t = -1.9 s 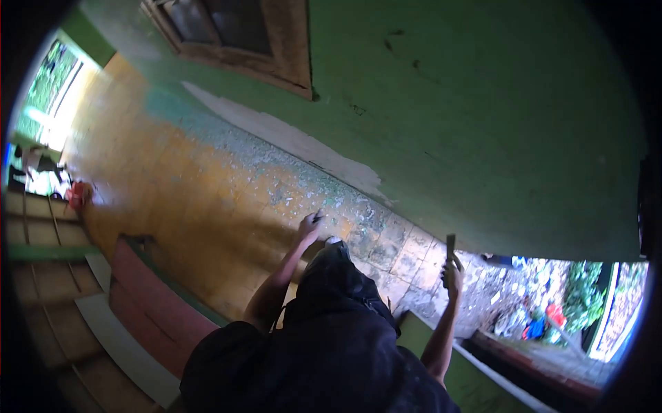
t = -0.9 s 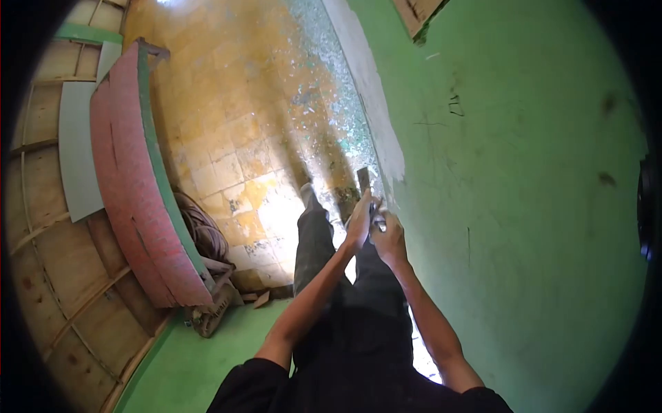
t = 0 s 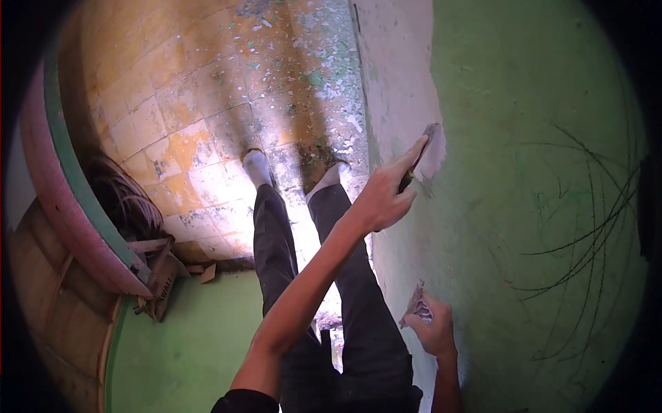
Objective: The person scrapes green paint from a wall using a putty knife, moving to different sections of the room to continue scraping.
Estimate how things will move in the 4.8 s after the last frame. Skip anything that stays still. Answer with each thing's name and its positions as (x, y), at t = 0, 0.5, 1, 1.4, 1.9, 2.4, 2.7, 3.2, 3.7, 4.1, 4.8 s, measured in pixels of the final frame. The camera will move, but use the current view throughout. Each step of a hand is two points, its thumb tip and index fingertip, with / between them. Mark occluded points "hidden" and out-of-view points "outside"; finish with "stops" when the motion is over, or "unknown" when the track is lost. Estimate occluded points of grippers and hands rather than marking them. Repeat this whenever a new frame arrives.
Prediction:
wide putty knife with black and yellow handle: (418, 160) (422, 174) (426, 138) (428, 114) (425, 131) (425, 121) (417, 67) (421, 124) (439, 82) (443, 170) (439, 205)
narrow metal scraper: (416, 299) (411, 298) (410, 299) (409, 298) (407, 302) (403, 302) (402, 303) (398, 302) stops
left hand: (413, 184)/(420, 129) (413, 194)/(431, 143) (418, 168)/(427, 118) (417, 151)/(431, 97) (415, 161)/(427, 118) (418, 147)/(425, 102) (412, 96)/(416, 61) (416, 149)/(428, 95) (431, 128)/(437, 68) (426, 201)/(455, 139) (430, 227)/(461, 166)
right hand: (411, 315)/(411, 312) (409, 313)/(410, 311) (408, 314)/(410, 311) (406, 314)/(411, 310) (405, 318)/(409, 314) (403, 319)/(405, 313) (402, 318)/(403, 311) stops

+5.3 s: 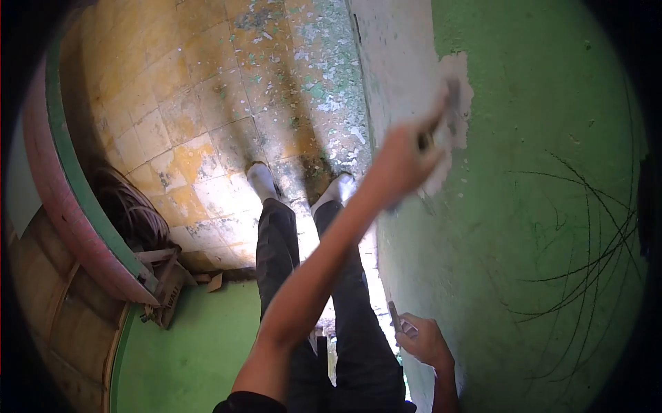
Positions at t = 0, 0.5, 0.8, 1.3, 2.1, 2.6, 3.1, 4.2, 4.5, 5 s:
wide putty knife with black and yellow handle: (440, 117) (435, 170) (441, 164) (440, 239) (439, 161) (431, 237) (439, 208) (448, 176) (441, 164) (442, 223)
left hand: (428, 157)/(436, 93) (425, 203)/(442, 141) (424, 202)/(442, 139) (429, 254)/(453, 196) (423, 204)/(443, 142) (417, 251)/(447, 202) (435, 227)/(448, 176) (427, 205)/(451, 146) (423, 200)/(446, 140) (422, 249)/(455, 196)

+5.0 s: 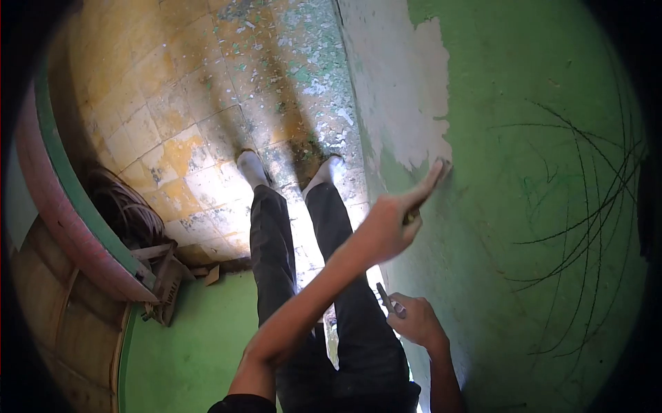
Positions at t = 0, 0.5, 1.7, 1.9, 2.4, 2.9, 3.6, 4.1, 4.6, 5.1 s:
wide putty knife with black and yellow handle: (428, 191) (429, 154) (426, 187) (421, 159) (418, 168) (417, 192) (410, 149) (421, 170) (417, 81) (414, 153)
left hand: (410, 219)/(440, 162) (435, 184)/(428, 119) (412, 223)/(426, 162) (399, 196)/(424, 136) (387, 205)/(423, 151) (391, 216)/(425, 163) (383, 183)/(415, 128) (395, 206)/(430, 148) (390, 122)/(418, 61) (393, 178)/(417, 120)

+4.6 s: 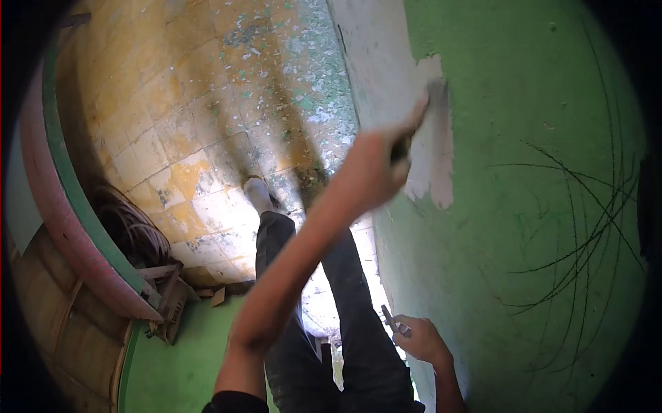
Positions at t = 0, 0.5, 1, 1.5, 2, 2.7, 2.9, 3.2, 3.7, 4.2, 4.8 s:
wide putty knife with black and yellow handle: (419, 120) (416, 190) (438, 200) (435, 171) (410, 61) (392, 60) (398, 70) (400, 93) (392, 32) (402, 58) (408, 86)
left hand: (394, 161)/(420, 99) (397, 213)/(419, 158) (432, 224)/(441, 164) (414, 187)/(431, 123) (391, 94)/(407, 42) (373, 96)/(391, 47) (381, 98)/(399, 49) (384, 120)/(404, 69) (378, 65)/(390, 23) (378, 79)/(405, 35) (387, 98)/(408, 49)

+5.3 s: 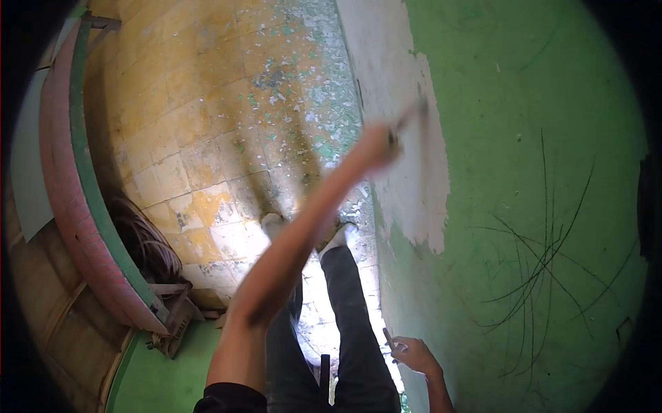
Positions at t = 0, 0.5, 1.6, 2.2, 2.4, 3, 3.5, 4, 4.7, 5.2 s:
wide putty knife with black and yellow handle: (405, 122) (411, 113) (391, 56) (388, 178) (426, 221) (435, 205) (427, 161) (434, 203) (431, 145) (431, 170)
left hand: (393, 147)/(406, 107) (401, 134)/(413, 91) (395, 80)/(389, 45) (390, 199)/(388, 157) (413, 238)/(430, 196) (422, 234)/(435, 186) (413, 192)/(424, 145) (420, 223)/(439, 176) (421, 171)/(430, 124) (420, 192)/(439, 143)

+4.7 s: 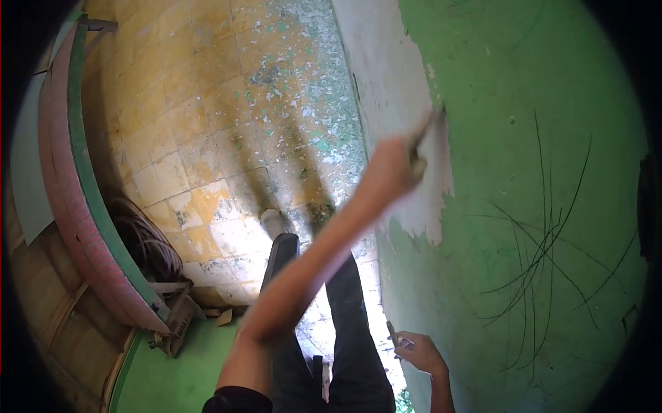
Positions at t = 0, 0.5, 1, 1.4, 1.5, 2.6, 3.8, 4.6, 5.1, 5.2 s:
wide putty knife with black and yellow handle: (425, 133) (426, 159) (417, 106) (433, 189) (428, 166) (422, 232) (427, 283) (428, 277) (431, 262) (435, 214)
left hand: (415, 160)/(424, 112) (415, 181)/(434, 131) (414, 165)/(422, 121) (416, 198)/(435, 148) (414, 186)/(433, 137) (424, 254)/(419, 213) (413, 299)/(432, 260) (407, 296)/(432, 256) (420, 275)/(434, 236) (421, 248)/(432, 204)

